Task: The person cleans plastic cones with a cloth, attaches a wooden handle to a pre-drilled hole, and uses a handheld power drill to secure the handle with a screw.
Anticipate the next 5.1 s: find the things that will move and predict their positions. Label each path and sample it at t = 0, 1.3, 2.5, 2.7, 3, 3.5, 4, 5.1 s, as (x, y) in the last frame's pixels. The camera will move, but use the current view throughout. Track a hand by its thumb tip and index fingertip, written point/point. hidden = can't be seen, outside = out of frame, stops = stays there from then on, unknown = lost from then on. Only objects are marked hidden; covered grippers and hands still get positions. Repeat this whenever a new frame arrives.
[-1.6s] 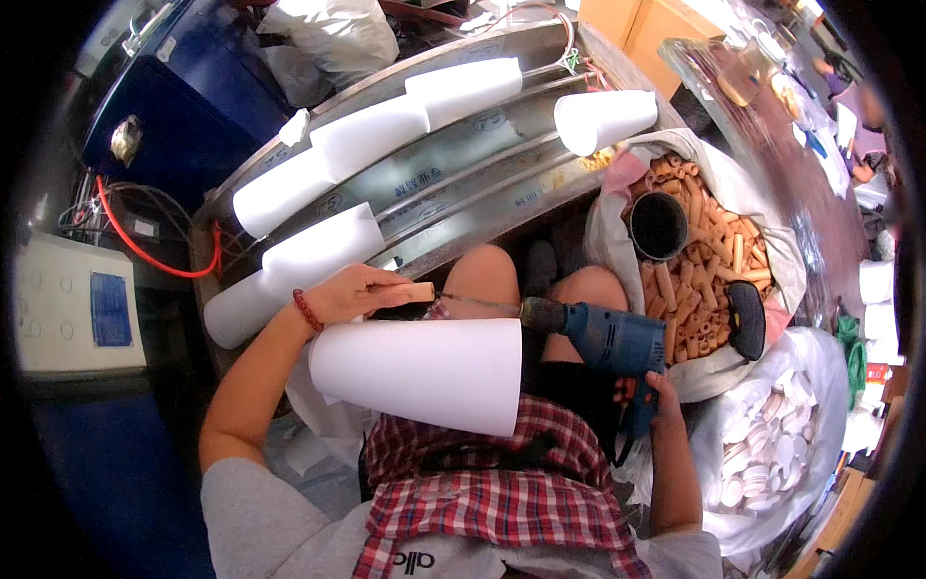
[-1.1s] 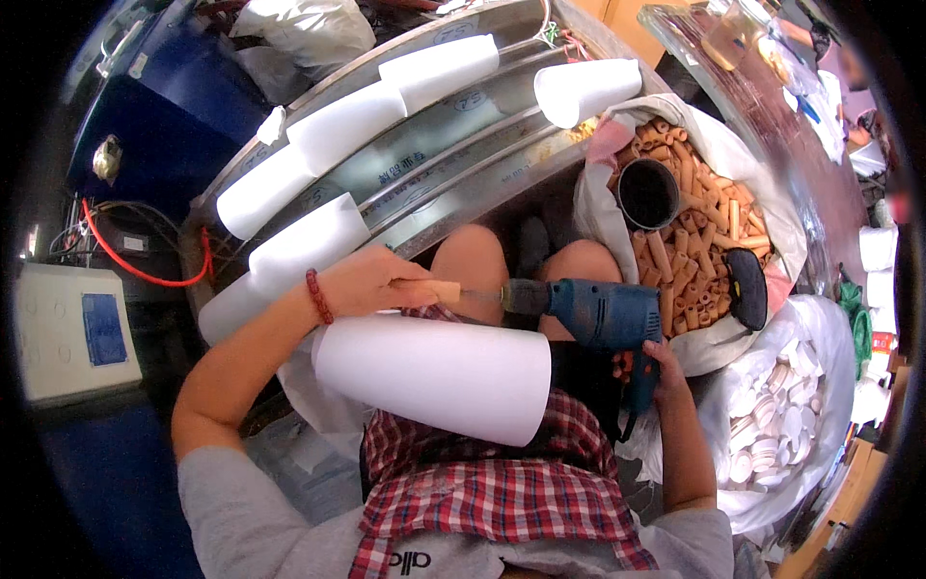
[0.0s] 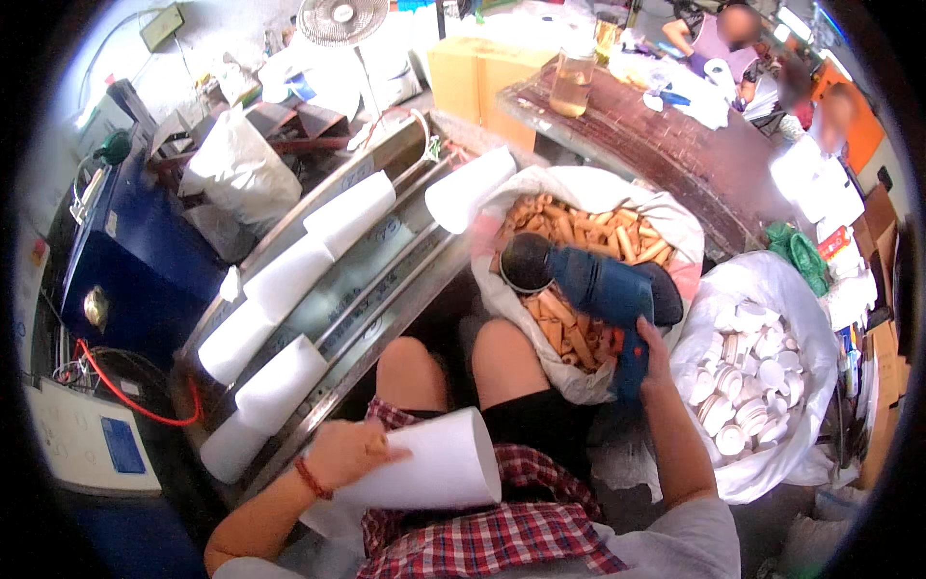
blue power drill: (605, 289) hidden (601, 210) stops
white plastic pitcher: (420, 463) (572, 205) hidden hidden hidden hidden hidden hidden
white plastic pitcher: hidden hidden hidden (334, 558) (342, 558) (302, 567) (296, 531) (344, 302)
right hand: (638, 316)/(617, 317) (627, 188)/(616, 198) (610, 241)/(605, 217) (561, 289)/(554, 269) (550, 321)/(539, 302) (475, 378)/(461, 362) (355, 536)/(318, 521) (518, 339)/(520, 296)

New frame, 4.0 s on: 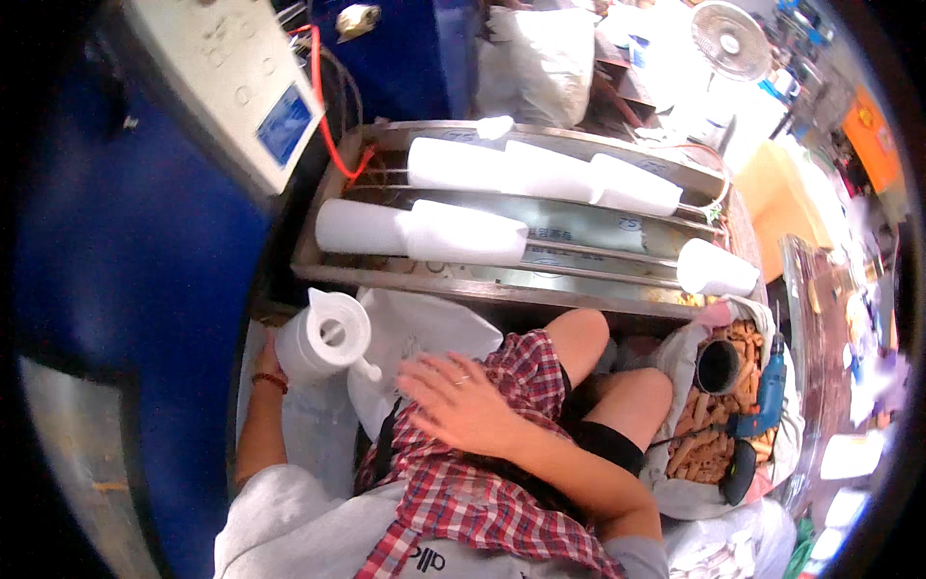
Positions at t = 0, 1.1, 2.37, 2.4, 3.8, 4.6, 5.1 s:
white plastic pitcher: (321, 339) (593, 245) (646, 259) stops
white plastic pitcher: (466, 234) (466, 234) (480, 178) (481, 174) (517, 259) (525, 264) (529, 266)
black and yellow cloth: (739, 472) (739, 472) (714, 343) (697, 320) (577, 250) (589, 253) (593, 261)
left hand: (270, 329)/(285, 334) (533, 216)/(547, 224) (513, 194)/(496, 171) (513, 194)/(495, 172) (384, 177)/(376, 184) (393, 201)/(376, 200) (429, 216)/(411, 198)
right hand: (420, 417)/(409, 376) (681, 407)/(712, 383) (743, 345)/(733, 322) (727, 320)/(716, 298) (594, 228)/(576, 232) (611, 241)/(588, 229) (615, 249)/(592, 236)

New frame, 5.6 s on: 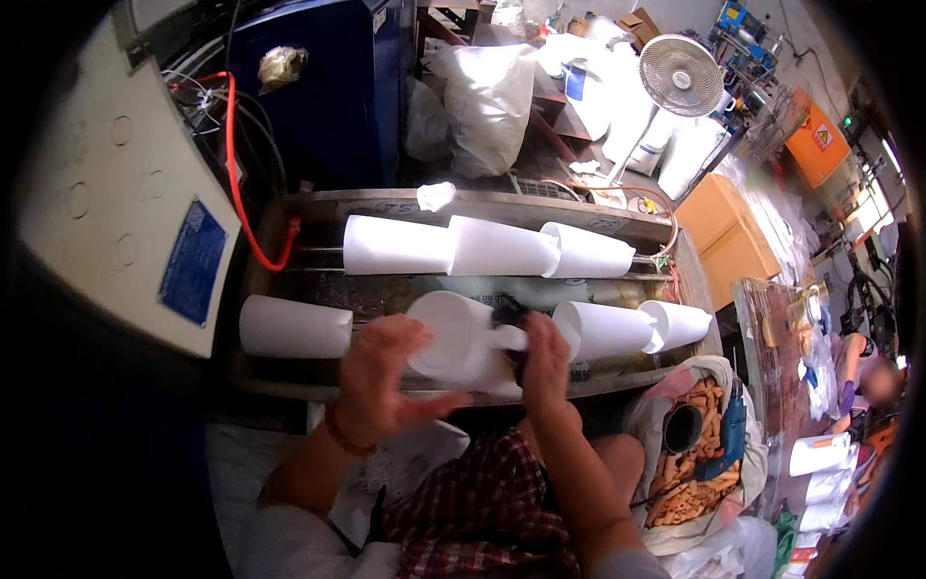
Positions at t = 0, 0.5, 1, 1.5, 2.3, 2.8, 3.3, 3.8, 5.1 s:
white plastic pitcher: (456, 337) (503, 420) (477, 399) (487, 440) (608, 432) (537, 485) (543, 500) (546, 511) (560, 537)
black and yellow cloth: (512, 321) (434, 367) (423, 360) (500, 349) (628, 482) (697, 518) stops
wooden handle: hidden hidden hidden hidden hidden hidden (724, 402) (597, 483) (548, 502)
left hand: (446, 372)/(421, 318) (432, 410)/(413, 365) (393, 426)/(386, 424) (447, 441)/(441, 438) (548, 425)/(559, 414) (489, 442)/(487, 426) (502, 456)/(511, 431) (522, 468)/(527, 441) (519, 499)/(532, 470)
right hand: (534, 320)/(520, 327) (421, 404)/(434, 395) (435, 429)/(431, 380) (508, 376)/(511, 353) (654, 479)/(659, 464) (705, 465)/(716, 451) (717, 404)/(722, 398) (604, 497)/(618, 475) (539, 513)/(541, 498)

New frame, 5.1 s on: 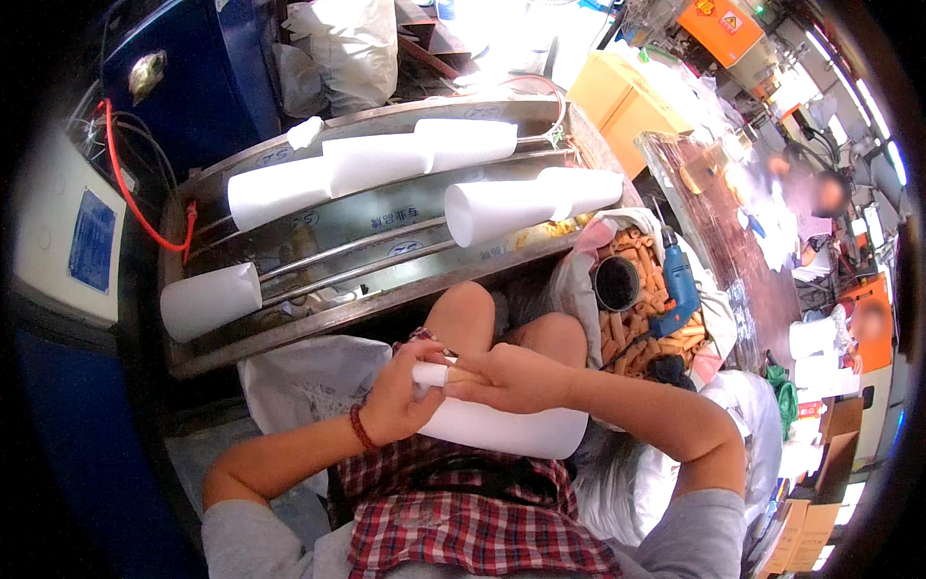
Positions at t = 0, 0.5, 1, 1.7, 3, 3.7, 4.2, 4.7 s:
white plastic pitcher: (499, 420) (499, 417) (516, 415) (506, 197) (429, 204) (404, 210) (404, 202) (485, 383)
wooden handle: (466, 378) (454, 377) (451, 352) hidden (388, 281) (376, 286) (375, 289) (414, 312)
white plastic lid: hidden hidden hidden (722, 413) (523, 242) (494, 241) hidden hidden
left hand: (439, 386)/(437, 346) (434, 388)/(428, 347) (448, 385)/(449, 340) (420, 229)/(428, 225) (414, 271)/(420, 266) (400, 274)/(408, 268) (412, 282)/(397, 273) (432, 348)/(442, 338)
right hand: (457, 392)/(459, 377) (451, 394)/(458, 373) (556, 372)/(565, 353) (714, 416)/(730, 415) (513, 271)/(549, 210) (504, 308)/(490, 264) (500, 295)/(495, 317) (677, 331)/(669, 327)

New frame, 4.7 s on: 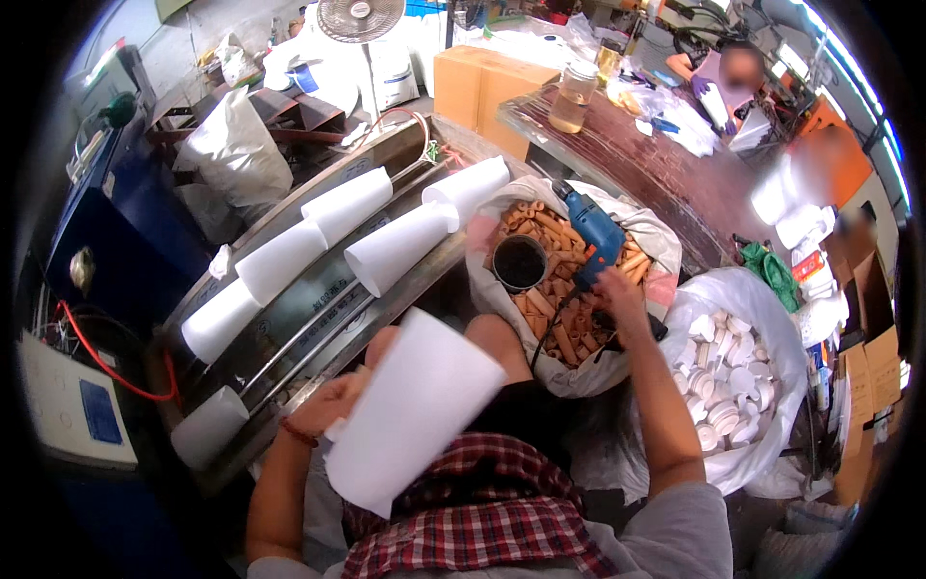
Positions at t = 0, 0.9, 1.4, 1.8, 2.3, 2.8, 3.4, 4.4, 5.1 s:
blue power drill: (595, 227) (593, 225) (627, 256) (615, 309) (552, 328) (550, 335) stops
white plastic pitcher: (412, 410) (446, 406) (446, 406) (446, 406) (446, 406) (446, 406) (446, 406) (446, 406) (433, 424)
wooden handle: (339, 374) (407, 377) (407, 377) (407, 377) (407, 377) (407, 377) (407, 377) (407, 377) (380, 398)
small black screw: hidden hidden hidden (502, 245) (413, 296) (414, 315) (415, 313) (409, 314) (422, 326)
left hand: (364, 398)/(373, 386) (511, 281)/(508, 279) (513, 276)/(512, 275) (499, 264)/(498, 262) (403, 296)/(404, 288) (403, 317)/(404, 309) (408, 316)/(407, 309) (401, 316)/(407, 306) (384, 413)/(377, 401)
right hand: (598, 276)/(591, 276) (603, 239)/(593, 246) (651, 288)/(635, 290) (640, 343)/(625, 344) (587, 347)/(577, 345) (585, 352)/(573, 352) (584, 361)/(574, 357) (574, 354)/(562, 352) (585, 354)/(569, 353)

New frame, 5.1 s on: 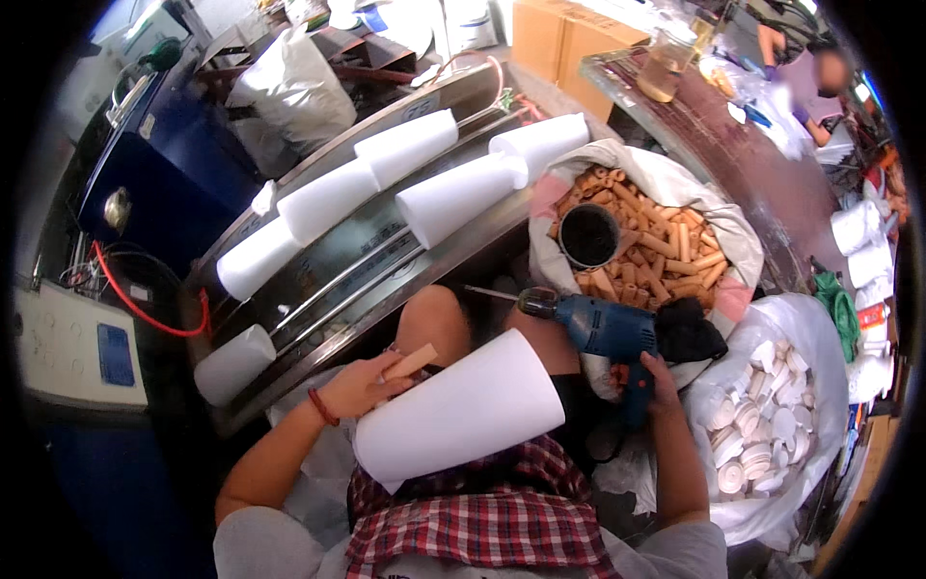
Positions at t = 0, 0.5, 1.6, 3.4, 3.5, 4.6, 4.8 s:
blue power drill: (605, 327) (608, 339) (608, 343) (600, 348) (598, 351) (674, 197) (684, 196)
white plastic pitcher: (459, 408) (425, 387) (439, 388) (449, 432) (448, 439) (484, 406) (491, 404)
wooden handle: (409, 363) (401, 327) (418, 329) (416, 369) (414, 373) (417, 387) (426, 395)
small black screw: (470, 288) (443, 322) (451, 337) hidden hidden hidden hidden
left hand: (409, 384)/(405, 367) (405, 333)/(404, 328) (420, 338)/(425, 324) (424, 391)/(421, 359) (424, 394)/(421, 361) (446, 417)/(427, 386) (452, 428)/(453, 353)
right hand: (642, 354)/(625, 347) (651, 362)/(629, 354) (652, 365)/(629, 355) (654, 368)/(642, 336) (654, 369)/(642, 336) (677, 222)/(671, 230) (618, 249)/(617, 236)

